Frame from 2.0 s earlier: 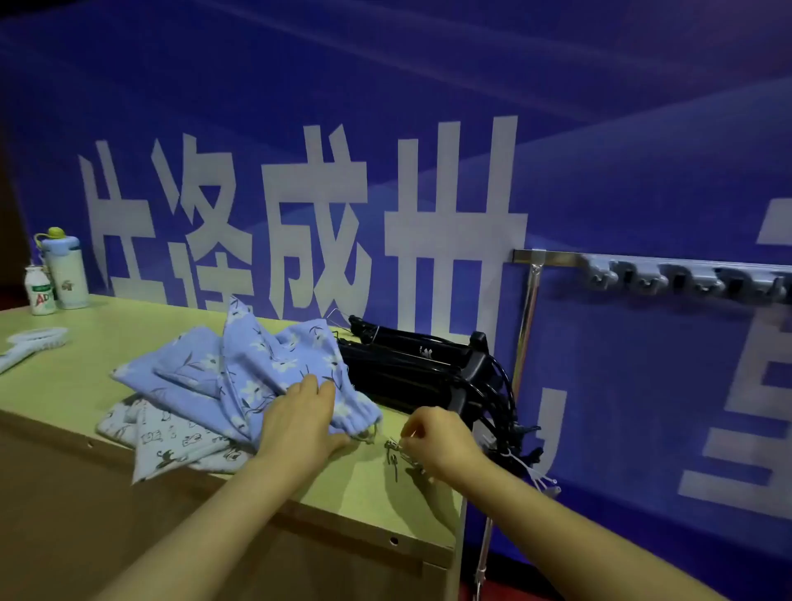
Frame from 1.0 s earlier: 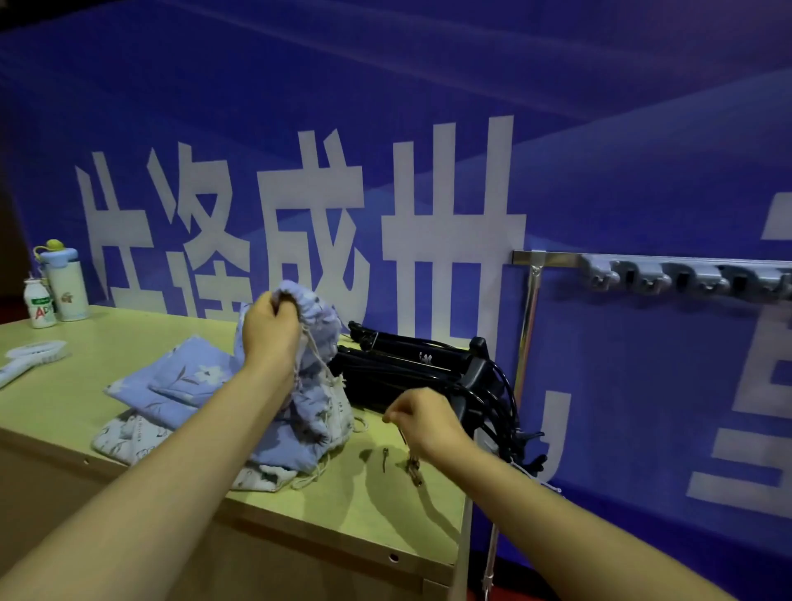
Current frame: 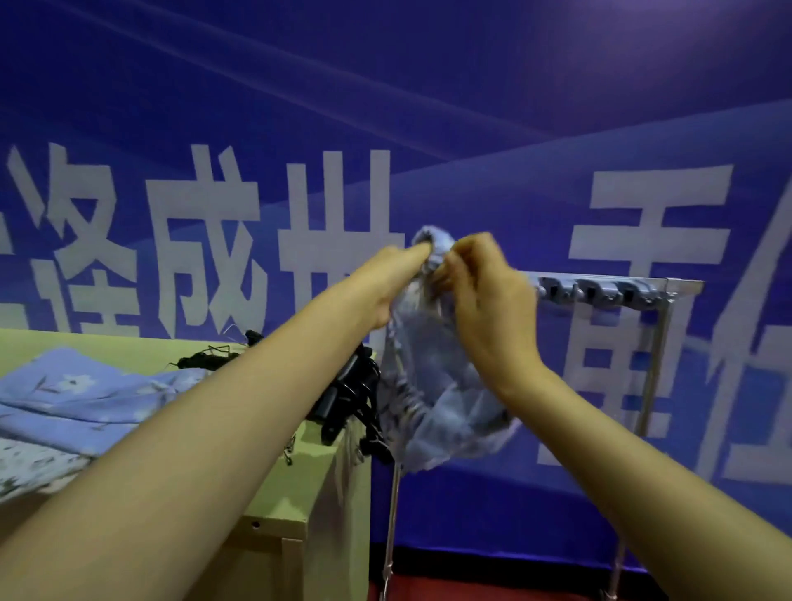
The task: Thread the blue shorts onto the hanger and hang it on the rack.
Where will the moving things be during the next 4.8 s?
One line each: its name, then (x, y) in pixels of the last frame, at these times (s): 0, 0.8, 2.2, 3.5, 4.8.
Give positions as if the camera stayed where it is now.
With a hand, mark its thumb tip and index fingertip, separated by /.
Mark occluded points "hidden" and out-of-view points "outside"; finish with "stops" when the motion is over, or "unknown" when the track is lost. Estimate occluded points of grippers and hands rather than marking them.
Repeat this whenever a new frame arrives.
blue floral drawstring fabric bag: (439, 372) (345, 505) (282, 544) (332, 483) (330, 475)
black hand pump with hose: (276, 370) (276, 370) (276, 370) (286, 368) (314, 346)
small metal pin: (320, 316) (364, 407) hidden hidden hidden
left hand: (446, 246)/(444, 271) (367, 383)/(340, 394) (299, 393)/(301, 414) (274, 395)/(282, 410) (266, 314)/(295, 339)
right hand: (447, 253)/(450, 261) (363, 381)/(365, 402) (283, 505)/(303, 496) (306, 365)/(311, 352) (367, 364)/(368, 335)

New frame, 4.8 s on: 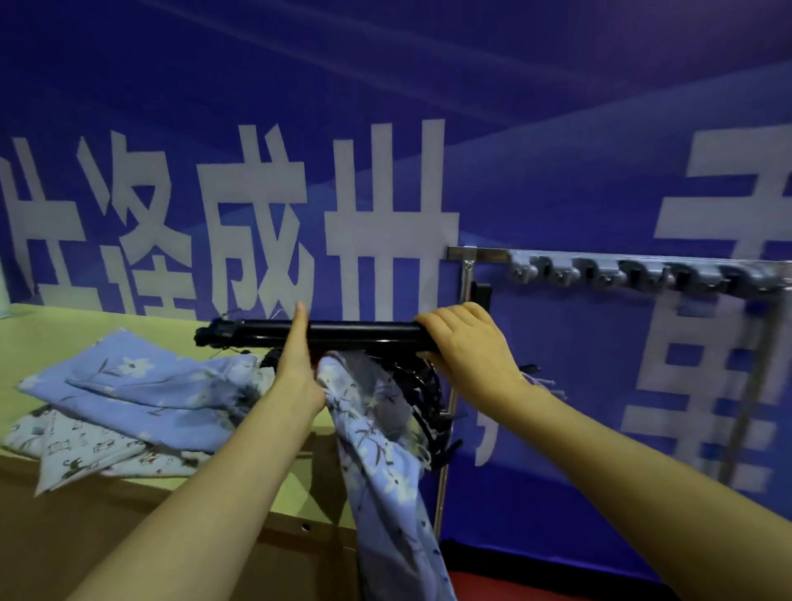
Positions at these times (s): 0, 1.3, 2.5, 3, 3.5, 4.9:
blue floral drawstring fabric bag: (384, 477) (405, 502) (541, 497) (542, 490) (497, 467) (580, 440)
black hand pump with hose: (365, 336) (560, 306) (581, 337) (534, 327) (510, 306) (509, 419)
left hand: (315, 300)/(344, 327) (363, 358)/(370, 357) (567, 336)/(570, 313) (548, 323)/(531, 302) (522, 305)/(507, 290) (553, 321)/(526, 318)
right hand: (423, 356)/(423, 324) (506, 310)/(513, 310) (511, 365)/(525, 345) (556, 372)/(561, 374) (537, 436)/(538, 447) (533, 281)/(531, 287)

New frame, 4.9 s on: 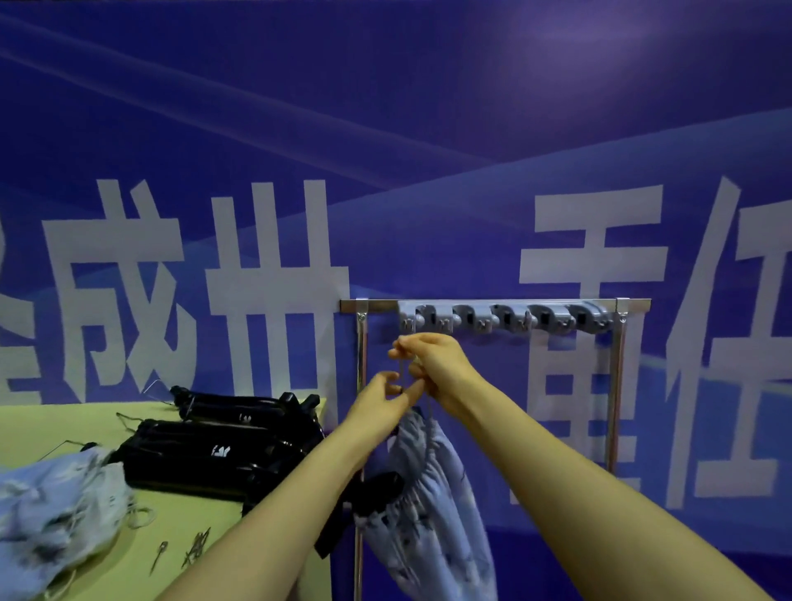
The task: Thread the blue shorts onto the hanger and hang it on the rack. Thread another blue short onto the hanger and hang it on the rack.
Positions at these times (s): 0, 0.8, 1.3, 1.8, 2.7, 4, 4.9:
blue floral drawstring fabric bag: (431, 514) (415, 410) (431, 435) (418, 444) stops
blue floral drawstring fabric bag: (37, 520) (37, 520) (37, 520) (37, 520) outside outside outside
black hand pump with hose: (377, 493) (393, 447) (399, 429) (374, 418) stops
left hand: (422, 378)/(403, 374) (398, 323)/(406, 330) (398, 344)/(404, 348) (286, 356)/(286, 370) outside/(6, 387) (304, 499)/(280, 516) (145, 565)/(127, 595)
right hand: (400, 340)/(396, 348) (416, 303)/(414, 309) (415, 328)/(413, 331) (307, 330)/(311, 344) (132, 403)/(138, 419) (376, 466)/(397, 485) (203, 542)/(213, 551)

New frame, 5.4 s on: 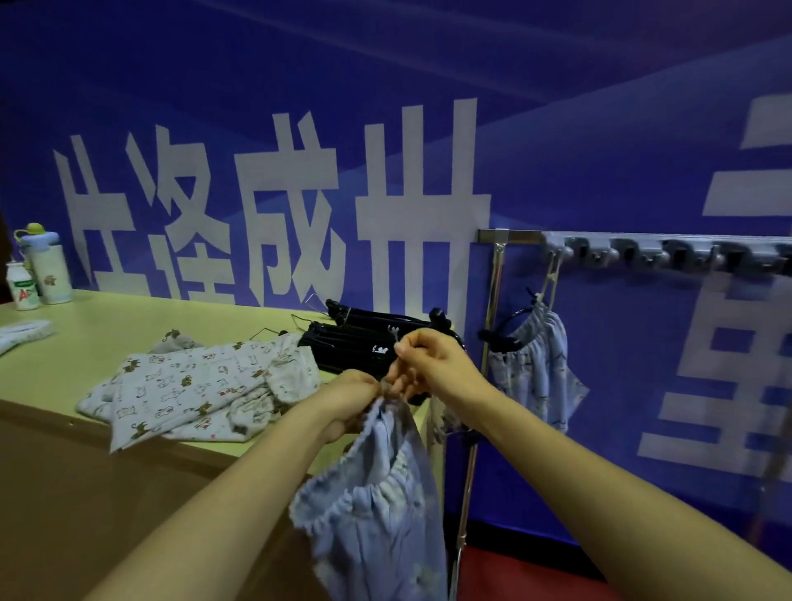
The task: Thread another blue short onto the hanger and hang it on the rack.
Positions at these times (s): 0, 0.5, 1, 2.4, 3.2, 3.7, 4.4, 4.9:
blue floral drawstring fabric bag: (377, 508) (510, 495) (437, 471) (394, 449) (389, 435) (400, 435) (468, 440) (421, 448)
black hand pump with hose: (371, 351) (371, 351) (371, 351) (381, 347) (355, 331) (371, 317) (465, 312) (518, 316)
left hand: (383, 392)/(387, 403) (493, 356)/(486, 376) (397, 357)/(393, 372) (337, 369)/(349, 372) (333, 305)/(351, 337) (360, 297)/(363, 323) (451, 287)/(453, 324) (410, 286)/(404, 284)
right hand: (396, 344)/(398, 355) (507, 421)/(510, 417) (443, 339)/(445, 349) (374, 363)/(379, 365) (354, 347)/(364, 341) (378, 326)/(383, 303) (476, 289)/(459, 305) (560, 294)/(556, 303)

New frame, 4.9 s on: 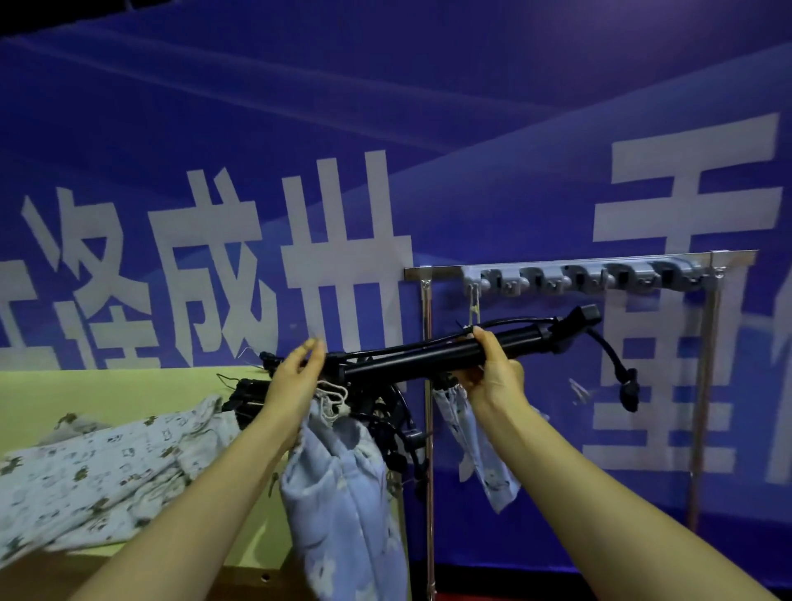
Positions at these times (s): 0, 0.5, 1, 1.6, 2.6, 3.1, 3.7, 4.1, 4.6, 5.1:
blue floral drawstring fabric bag: (340, 514) (378, 497) (440, 495) (510, 502) (531, 512) (547, 503) (544, 434) (518, 364) (513, 372) (494, 402)
black hand pump with hose: (433, 357) (511, 341) (554, 347) (486, 387) (502, 469) (539, 477) (511, 420) (496, 373) (510, 394) (517, 388)
left hand: (321, 340)/(319, 337) (356, 332)/(360, 358) (419, 368)/(420, 375) (459, 316)/(465, 325) (521, 323)/(529, 330) (518, 319)/(527, 324) (504, 287)/(509, 294) (503, 274)/(506, 276) (503, 288)/(506, 294) (449, 302)/(453, 311)
right hand: (467, 332)/(467, 340) (540, 309)/(551, 327) (568, 309)/(576, 311) (471, 412)/(478, 390) (522, 425)/(521, 435) (533, 359)/(535, 374) (526, 303)/(526, 320) (514, 278)/(519, 290) (515, 297)/(515, 306) (456, 300)/(468, 311)

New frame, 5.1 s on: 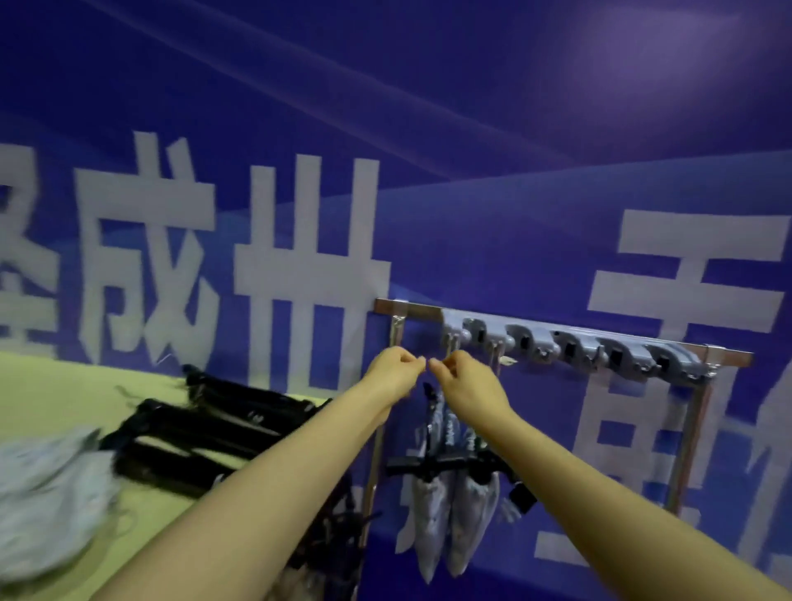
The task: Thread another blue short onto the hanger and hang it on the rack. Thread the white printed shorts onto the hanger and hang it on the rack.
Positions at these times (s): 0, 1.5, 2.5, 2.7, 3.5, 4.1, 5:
white printed fabric bag: (49, 502) outside outside outside (386, 564) outside outside
small metal pin: hidden outside outside (19, 367) hidden hidden hidden
left hand: (422, 357)/(424, 371) (49, 464)/(33, 481) outside/(4, 343) (27, 248)/(56, 267) (344, 382)/(352, 410) (399, 398)/(407, 438) (101, 519)/(100, 545)
right hand: (430, 357)/(442, 371) (148, 546)/(158, 539) (132, 401)/(107, 426) (196, 305)/(166, 328) (425, 487)/(444, 527) (467, 546)/(461, 535) (222, 452)/(234, 461)

